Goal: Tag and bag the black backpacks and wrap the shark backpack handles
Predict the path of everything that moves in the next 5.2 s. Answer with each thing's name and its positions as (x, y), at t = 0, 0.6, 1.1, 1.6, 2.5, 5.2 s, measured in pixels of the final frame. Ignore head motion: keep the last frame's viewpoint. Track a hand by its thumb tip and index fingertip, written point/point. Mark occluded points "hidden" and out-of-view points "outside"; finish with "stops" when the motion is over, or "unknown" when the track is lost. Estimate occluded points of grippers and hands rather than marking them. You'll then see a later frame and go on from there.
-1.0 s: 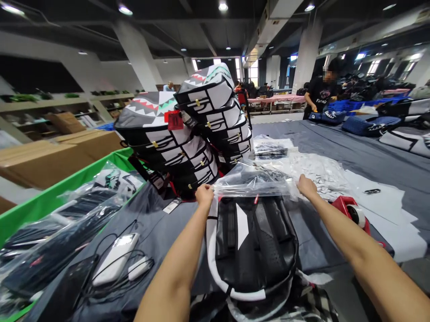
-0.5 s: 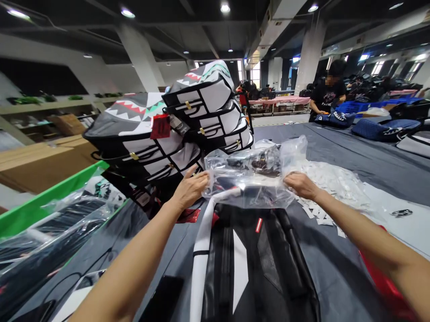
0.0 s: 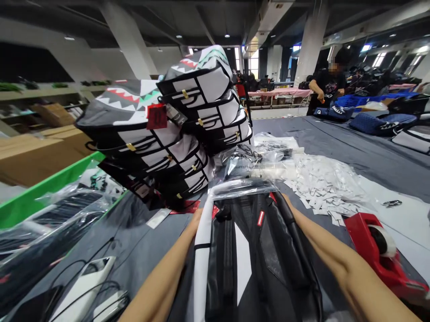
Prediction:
clear plastic bag: (245, 177) (264, 283) (260, 298) (251, 218) (249, 228) (270, 238)

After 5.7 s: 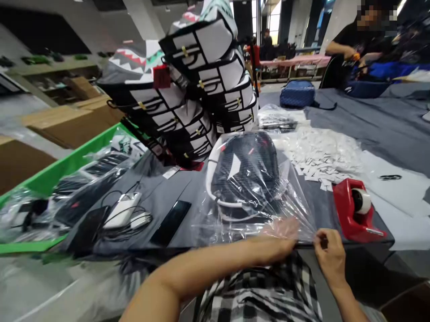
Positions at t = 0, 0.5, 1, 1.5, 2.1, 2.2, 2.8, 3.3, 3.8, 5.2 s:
clear plastic bag: (247, 186) (244, 193) (239, 197) (245, 198) (241, 196) (240, 195) (239, 191) (242, 188) (243, 189) (238, 187)
left hand: (295, 242)/(300, 233) (181, 235)/(177, 247) (175, 268)/(166, 287) (181, 232)/(187, 241) (182, 226)/(180, 230) (180, 233)/(179, 228) (171, 230)/(179, 234) (215, 225)/(207, 211) (231, 220)/(230, 223) (241, 210)/(234, 213)
right hand: (319, 234)/(317, 236) (320, 235)/(326, 244) (322, 264)/(331, 280) (307, 226)/(314, 237) (305, 226)/(308, 224) (310, 233)/(312, 225) (314, 220)/(313, 226) (309, 214)/(311, 218) (311, 214)/(312, 217) (381, 224)/(385, 234)

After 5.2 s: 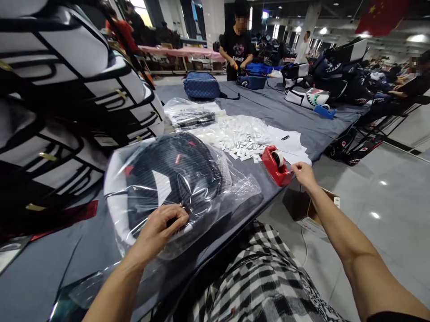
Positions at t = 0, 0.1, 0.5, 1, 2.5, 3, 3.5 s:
strip of clear tape: (288, 164) (293, 169) (255, 191) (200, 188) hidden hidden hidden
left hand: (190, 216)/(183, 226) (190, 216)/(182, 227) (190, 214)/(185, 224) (185, 213)/(182, 225) (148, 234)/(146, 243) (145, 232)/(147, 243) (148, 225)/(148, 242)
right hand: (290, 165)/(294, 170) (295, 170)/(299, 173) (256, 185)/(260, 193) (206, 198)/(202, 187) unknown

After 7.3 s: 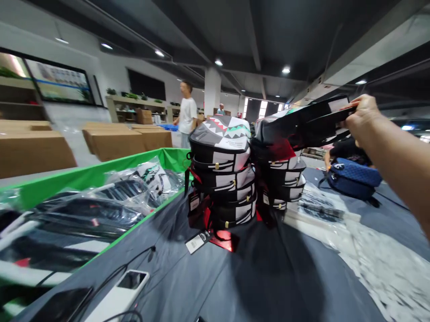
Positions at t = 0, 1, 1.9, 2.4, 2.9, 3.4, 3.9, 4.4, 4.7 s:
shark-mouth backpack: (302, 123) outside outside (318, 317) stops
right hand: (348, 94)/(351, 100) outside outside outside unknown

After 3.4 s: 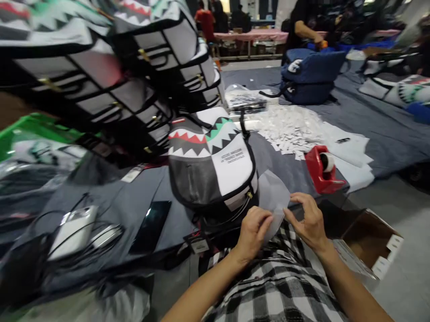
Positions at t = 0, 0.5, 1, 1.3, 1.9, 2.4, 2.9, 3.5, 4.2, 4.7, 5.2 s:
shark-mouth backpack: (212, 165) (212, 165) (212, 165) (212, 165) (212, 165) (212, 165) (212, 165) (212, 165) (212, 165) (211, 162) (203, 140)
white tissue wrapping sheet: (272, 201) (213, 248) (205, 240) (213, 236) (230, 218) (234, 213) (232, 216) (230, 217) (230, 222) (229, 219) (193, 150)
left hand: (274, 216)/(275, 219) (208, 229)/(209, 228) (215, 229)/(217, 225) (217, 225)/(220, 222) (213, 226)/(222, 220) (216, 225)/(227, 217) (214, 226)/(229, 215) (218, 226)/(222, 212) (216, 227)/(221, 223) (211, 221)/(217, 220) (184, 161)/(165, 155)
right hand: (282, 209)/(285, 204) (232, 228)/(237, 229) (223, 219)/(226, 223) (227, 224)/(230, 219) (243, 198)/(251, 197) (246, 188)/(252, 192) (249, 198)/(242, 193) (247, 204)/(240, 203) (247, 208)/(245, 206) (245, 203)/(249, 203) (220, 137)/(242, 136)

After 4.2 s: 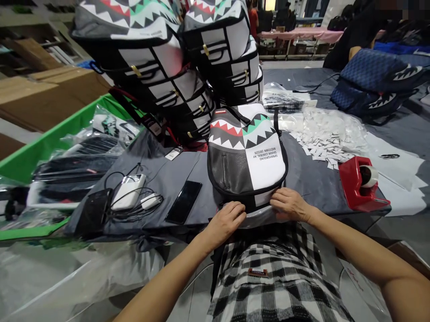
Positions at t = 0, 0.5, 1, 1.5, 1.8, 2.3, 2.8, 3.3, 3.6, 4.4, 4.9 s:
shark-mouth backpack: (247, 157) (246, 157) (252, 134) (250, 134) (252, 136) (252, 149) stops
white tissue wrapping sheet: (259, 216) (258, 213) (263, 142) (268, 155) (260, 161) (258, 196) (264, 195) (265, 197) (271, 195) (272, 199) (266, 200)
left hand: (243, 218)/(247, 215) (239, 211)/(243, 212) (244, 149)/(232, 142) (243, 182)/(239, 174) (226, 163)/(237, 165) (243, 200)/(244, 206) (248, 200)/(250, 186) (250, 197)/(247, 200) (255, 205)/(251, 208) (255, 203)/(262, 205) (250, 203)/(255, 204)
right hand: (273, 208)/(271, 205) (273, 202)/(276, 203) (281, 132)/(301, 135) (285, 145)/(293, 156) (279, 165)/(284, 169) (279, 193)/(277, 199) (279, 198)/(272, 185) (279, 186)/(279, 188) (280, 192)/(269, 186) (281, 195)/(279, 196) (280, 191)/(278, 193)

